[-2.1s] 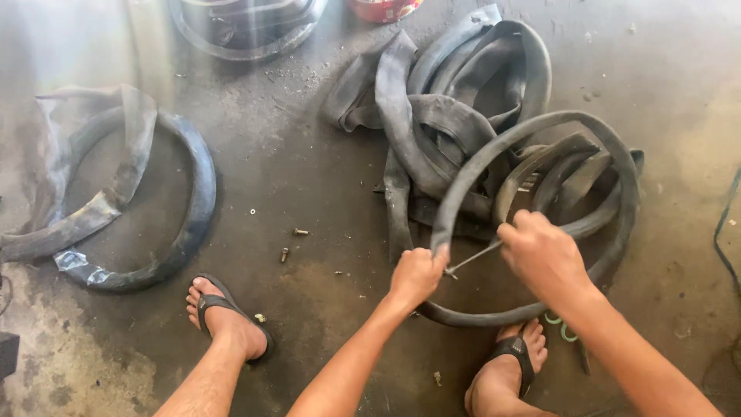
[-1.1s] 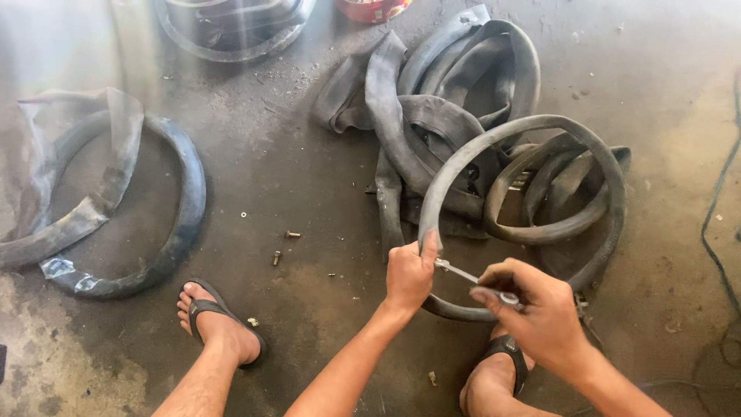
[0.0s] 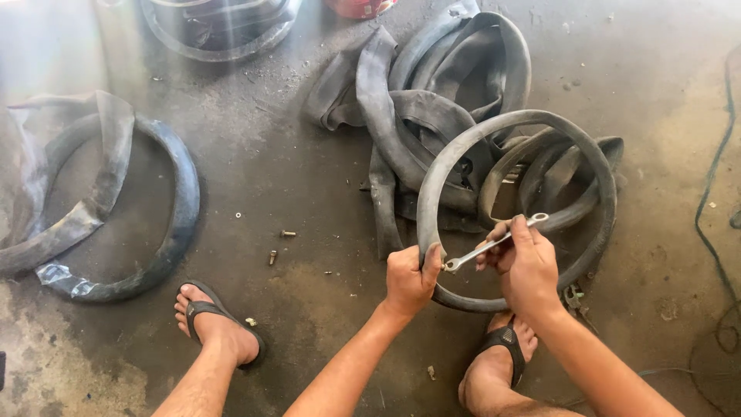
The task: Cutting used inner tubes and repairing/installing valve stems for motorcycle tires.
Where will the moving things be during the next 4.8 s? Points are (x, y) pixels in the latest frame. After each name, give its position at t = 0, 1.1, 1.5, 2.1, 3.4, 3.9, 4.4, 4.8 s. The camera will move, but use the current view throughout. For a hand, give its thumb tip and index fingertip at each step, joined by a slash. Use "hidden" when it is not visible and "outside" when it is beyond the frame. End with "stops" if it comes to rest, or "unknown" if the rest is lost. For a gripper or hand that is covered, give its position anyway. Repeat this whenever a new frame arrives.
grey rubber inner tube with valve stem: (446, 160) (439, 160) (439, 165) (441, 162) (483, 171) (463, 171) (468, 181) (503, 178)
silver combination wrench: (493, 242) (474, 281) (434, 271) (427, 258) (457, 244) (423, 274) (418, 288) (459, 246)
left hand: (439, 244)/(435, 258) (436, 245)/(433, 257) (399, 223)/(414, 250) (416, 230)/(416, 254) (416, 234)/(414, 269) (390, 227)/(394, 252) (406, 234)/(420, 257) (437, 254)/(436, 281)
right hand: (522, 218)/(498, 235) (469, 282)/(468, 277) (450, 314)/(439, 298) (428, 299)/(422, 278) (471, 236)/(456, 230) (422, 302)/(417, 291) (409, 301)/(413, 287) (466, 238)/(455, 244)

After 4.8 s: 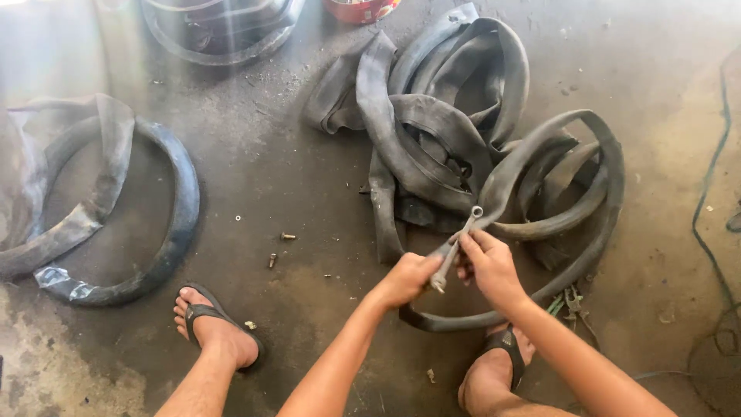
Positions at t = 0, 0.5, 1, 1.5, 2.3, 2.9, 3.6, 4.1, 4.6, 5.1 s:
grey rubber inner tube with valve stem: (500, 180) (462, 164) (445, 169) (445, 170) (444, 168) stops
silver combination wrench: (456, 247) (436, 246) (458, 244) (455, 276) (462, 271) (458, 274) (459, 274) (460, 274) (451, 279) (453, 279)
left hand: (434, 255)/(434, 282) (393, 224)/(396, 254) (422, 229)/(420, 253) (429, 233)/(426, 255) (428, 235)/(424, 255) (428, 235)/(425, 254) (425, 235)/(422, 253) stops
right hand: (464, 239)/(453, 245) (474, 241)/(457, 239) (471, 233)/(460, 244) (437, 270)/(440, 259) (440, 263)/(438, 259) (435, 269)/(436, 266) (438, 265)/(429, 259) (432, 271)/(443, 248) (430, 275)/(437, 261) (432, 269)/(428, 268)

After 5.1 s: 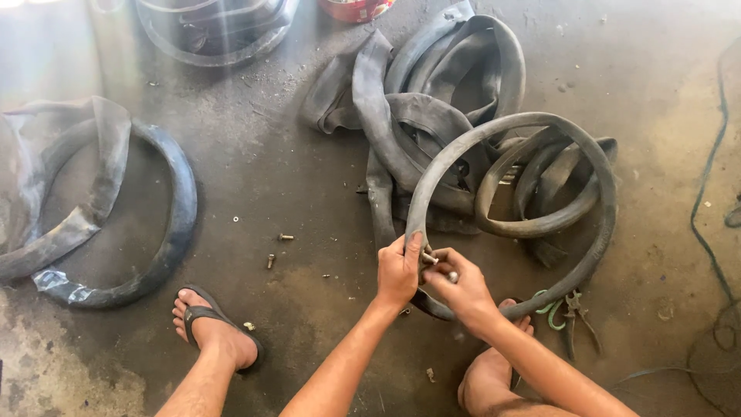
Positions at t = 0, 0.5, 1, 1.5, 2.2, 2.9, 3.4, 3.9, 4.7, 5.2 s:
silver combination wrench: (453, 278) (448, 319) (449, 322) (459, 305) (461, 295) (471, 292) (472, 293) (462, 287) (460, 279) (467, 286)
small metal valve nut: (433, 259) (432, 258) (430, 259) (382, 269) (314, 284) stops
left hand: (419, 233)/(423, 250) (417, 233)/(424, 249) (412, 233)/(422, 251) (399, 227)/(418, 248) (416, 235)/(424, 250) (423, 258)/(422, 260) (422, 263)/(422, 264) (414, 252)/(415, 247) (423, 248)/(424, 249) (420, 244)/(421, 249)
right hand: (431, 268)/(427, 267) (441, 255)/(426, 270) (429, 263)/(422, 273) (434, 264)/(428, 266) (436, 265)/(433, 258) (444, 281)/(436, 270) (447, 282)/(435, 271) (434, 277)/(433, 258) (440, 267)/(442, 263) (447, 271)/(451, 264)

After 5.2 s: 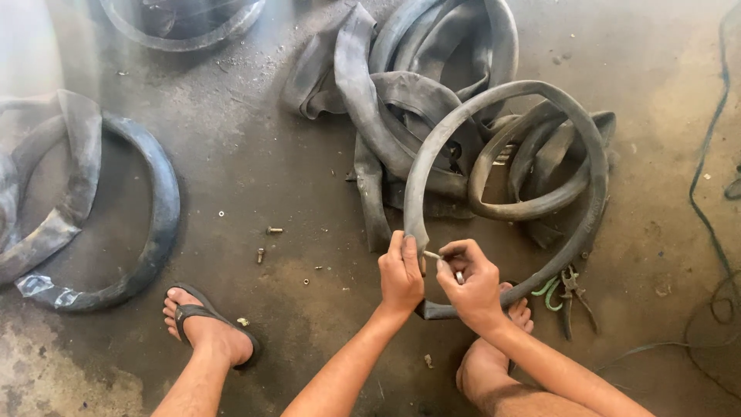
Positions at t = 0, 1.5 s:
grey rubber inner tube with valve stem: (430, 145) (460, 155)
silver combination wrench: (460, 277) (463, 310)
left hand: (411, 237)/(413, 242) (442, 269)/(437, 273)
right hand: (440, 263)/(443, 255) (450, 241)/(445, 264)

